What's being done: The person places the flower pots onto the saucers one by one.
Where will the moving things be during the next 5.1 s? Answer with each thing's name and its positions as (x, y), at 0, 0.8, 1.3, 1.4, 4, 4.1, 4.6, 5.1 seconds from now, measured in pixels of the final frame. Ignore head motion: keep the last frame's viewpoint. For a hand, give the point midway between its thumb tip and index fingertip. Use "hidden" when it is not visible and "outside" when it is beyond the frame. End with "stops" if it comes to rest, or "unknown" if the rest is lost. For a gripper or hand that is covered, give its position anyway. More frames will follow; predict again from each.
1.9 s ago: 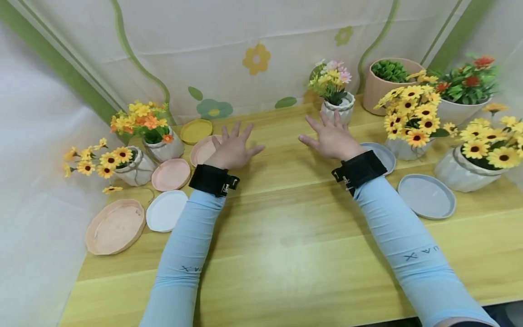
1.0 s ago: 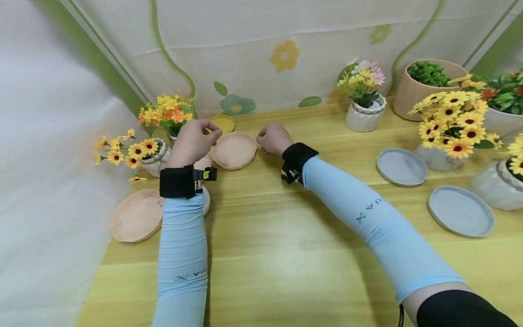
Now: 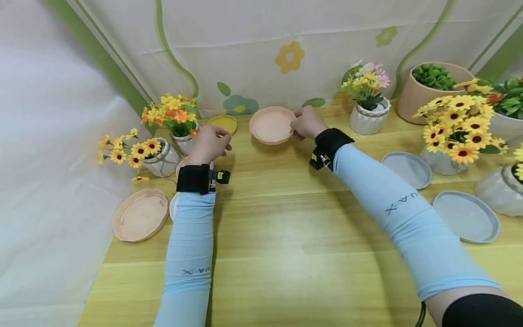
left hand: (229, 134) (251, 128) (255, 133) stops

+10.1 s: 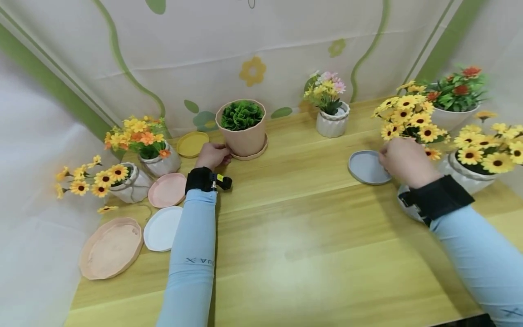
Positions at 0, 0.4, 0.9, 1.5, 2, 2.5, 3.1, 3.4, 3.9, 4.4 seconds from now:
small gray saucer: (370, 167) (370, 168) (364, 171) (319, 140) (298, 135) (293, 138) stops
left hand: (228, 148) (229, 149) (230, 154) (234, 152) (278, 140) stops
right hand: (381, 158) (395, 168) (387, 170) (340, 137) (316, 130) (310, 134) (309, 130) (328, 102) (344, 108) (343, 111)

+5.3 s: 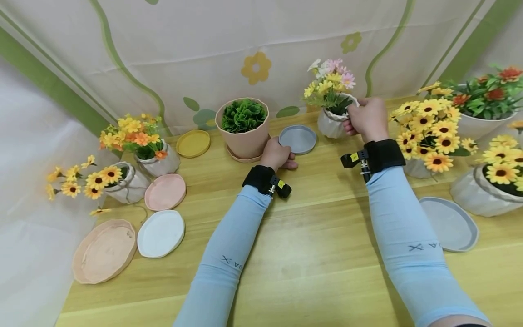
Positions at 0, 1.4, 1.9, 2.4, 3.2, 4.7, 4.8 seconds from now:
white pot with pink and yellow flowers: (336, 117) (299, 131) stops
left hand: (287, 144) (289, 143) (289, 142) (290, 143) (289, 143) (308, 177) (309, 177)
right hand: (356, 102) (312, 115) (312, 116) (312, 115) (318, 109) (476, 222) (469, 219)

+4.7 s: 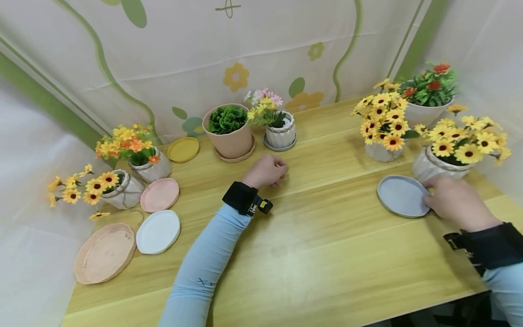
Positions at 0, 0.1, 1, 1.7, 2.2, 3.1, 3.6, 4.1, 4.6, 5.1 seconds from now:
larger gray saucer: (404, 196) (398, 196) (321, 137) (323, 132) stops
white pot with dense yellow sunflowers: (383, 134) (383, 134) (383, 134) (383, 134) (383, 134) (383, 134) (383, 134) (380, 131) (376, 130) (353, 106)
left hand: (288, 168) (289, 169) (298, 138) (311, 133) stops
right hand: (428, 193) (422, 191) (340, 136) (339, 130) (338, 131) (380, 157) (421, 133) (407, 128) (396, 140) (370, 106)

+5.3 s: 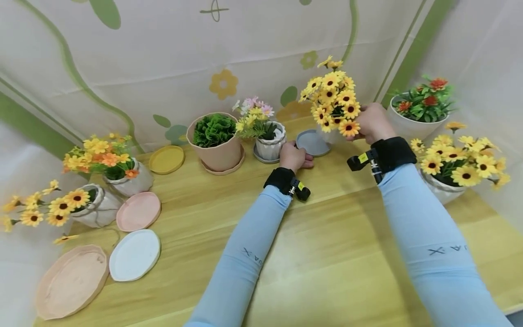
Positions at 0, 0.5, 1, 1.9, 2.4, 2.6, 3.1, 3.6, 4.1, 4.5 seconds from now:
white pot with dense yellow sunflowers: (333, 115) (315, 124) (311, 126) (307, 128) stops
white saucer: (134, 255) (134, 255) (134, 255) (134, 255) (134, 255) (134, 255) (134, 255) (133, 250) (145, 254) (171, 238)
left hand: (300, 143) (303, 144) (303, 143) (307, 146) (286, 165) (242, 175) (131, 219) (118, 241) (125, 246) (148, 235)
right hand: (351, 116) (332, 118) (330, 118) (342, 112) (360, 90) (347, 89) (286, 129) (247, 183) (251, 180) (260, 169)

